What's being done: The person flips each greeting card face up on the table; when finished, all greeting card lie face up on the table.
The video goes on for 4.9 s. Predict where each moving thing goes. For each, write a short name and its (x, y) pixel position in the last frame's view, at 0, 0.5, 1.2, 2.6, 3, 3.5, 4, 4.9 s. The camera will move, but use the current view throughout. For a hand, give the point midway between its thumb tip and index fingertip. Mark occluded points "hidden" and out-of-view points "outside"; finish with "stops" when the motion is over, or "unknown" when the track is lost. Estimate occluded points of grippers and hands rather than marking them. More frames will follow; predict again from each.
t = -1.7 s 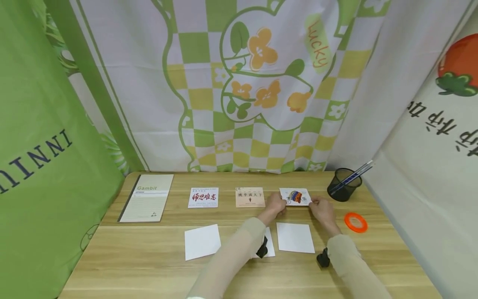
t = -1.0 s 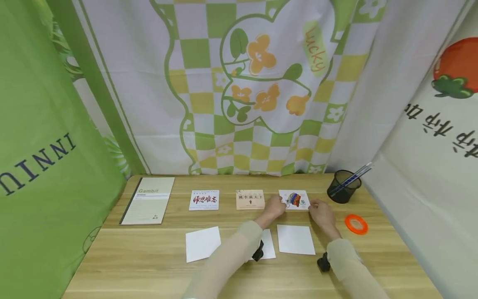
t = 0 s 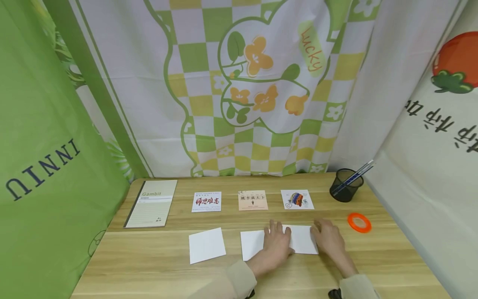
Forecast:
white birthday card with bold red Chinese characters: (300, 239) (299, 239) (299, 238) (302, 237) (304, 235) (306, 228) (306, 225) (306, 218)
left hand: (294, 239) (292, 240) (296, 241) (294, 241) (292, 241) (292, 236) (288, 225) (291, 212)

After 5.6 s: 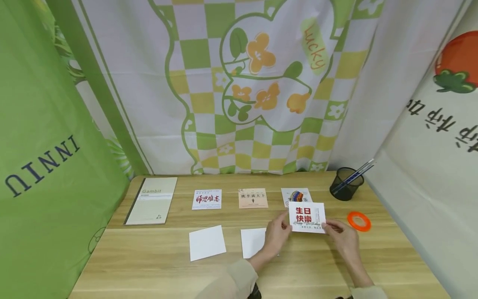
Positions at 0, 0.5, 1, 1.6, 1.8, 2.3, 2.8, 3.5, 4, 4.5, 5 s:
white birthday card with bold red Chinese characters: (307, 217) (308, 220) (308, 223) (308, 226) stops
left hand: (292, 217) (294, 222) (296, 226) (298, 229) (298, 230) (299, 231) (287, 224) (254, 241) (252, 246) (253, 246) (256, 247)
right hand: (326, 221) (328, 224) (327, 226) (328, 230) (328, 230) (329, 230) (316, 224) (286, 228) (278, 232) (272, 233) (273, 232)

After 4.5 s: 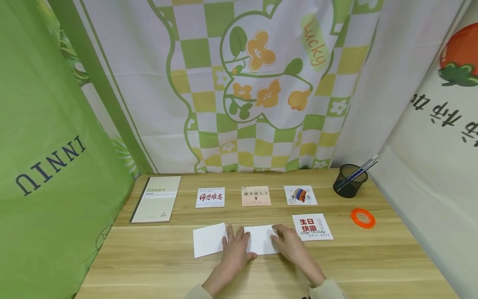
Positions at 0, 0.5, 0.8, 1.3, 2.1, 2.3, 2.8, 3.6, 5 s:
dark floral greeting card with white back: (261, 240) (262, 240) (263, 241) (263, 240) (262, 235) (263, 235) (264, 233) (265, 232) (262, 224)
left hand: (256, 243) (258, 244) (259, 245) (257, 243) (253, 239) (252, 237) (251, 234) (251, 231) (250, 226)

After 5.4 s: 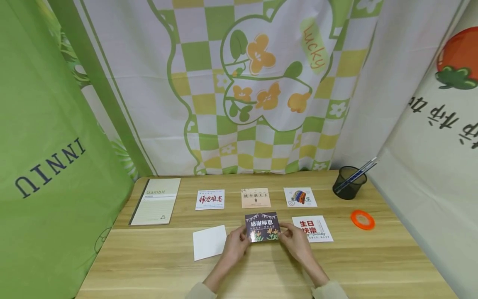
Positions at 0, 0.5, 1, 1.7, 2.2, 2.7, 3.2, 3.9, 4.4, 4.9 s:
left hand: (251, 231) (252, 230) (251, 230) (251, 229) (248, 229) (224, 230) (202, 241) (204, 247) stops
right hand: (281, 229) (281, 230) (282, 231) (282, 230) (280, 229) (262, 226) (242, 229) (228, 233) (227, 232) (229, 228)

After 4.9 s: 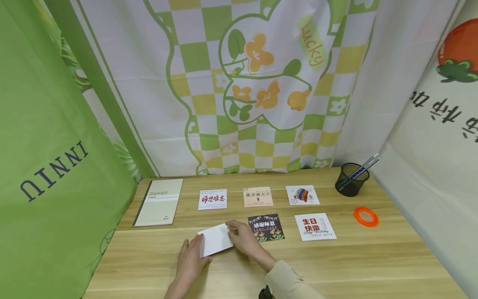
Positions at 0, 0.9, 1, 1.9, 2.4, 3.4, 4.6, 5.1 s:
white card with cursive Happy Birthday: (216, 240) (215, 237) (215, 237) (214, 237) (215, 235) (215, 232) (215, 226) (216, 227)
left hand: (210, 245) (209, 242) (208, 242) (204, 241) (204, 240) (204, 235) stops

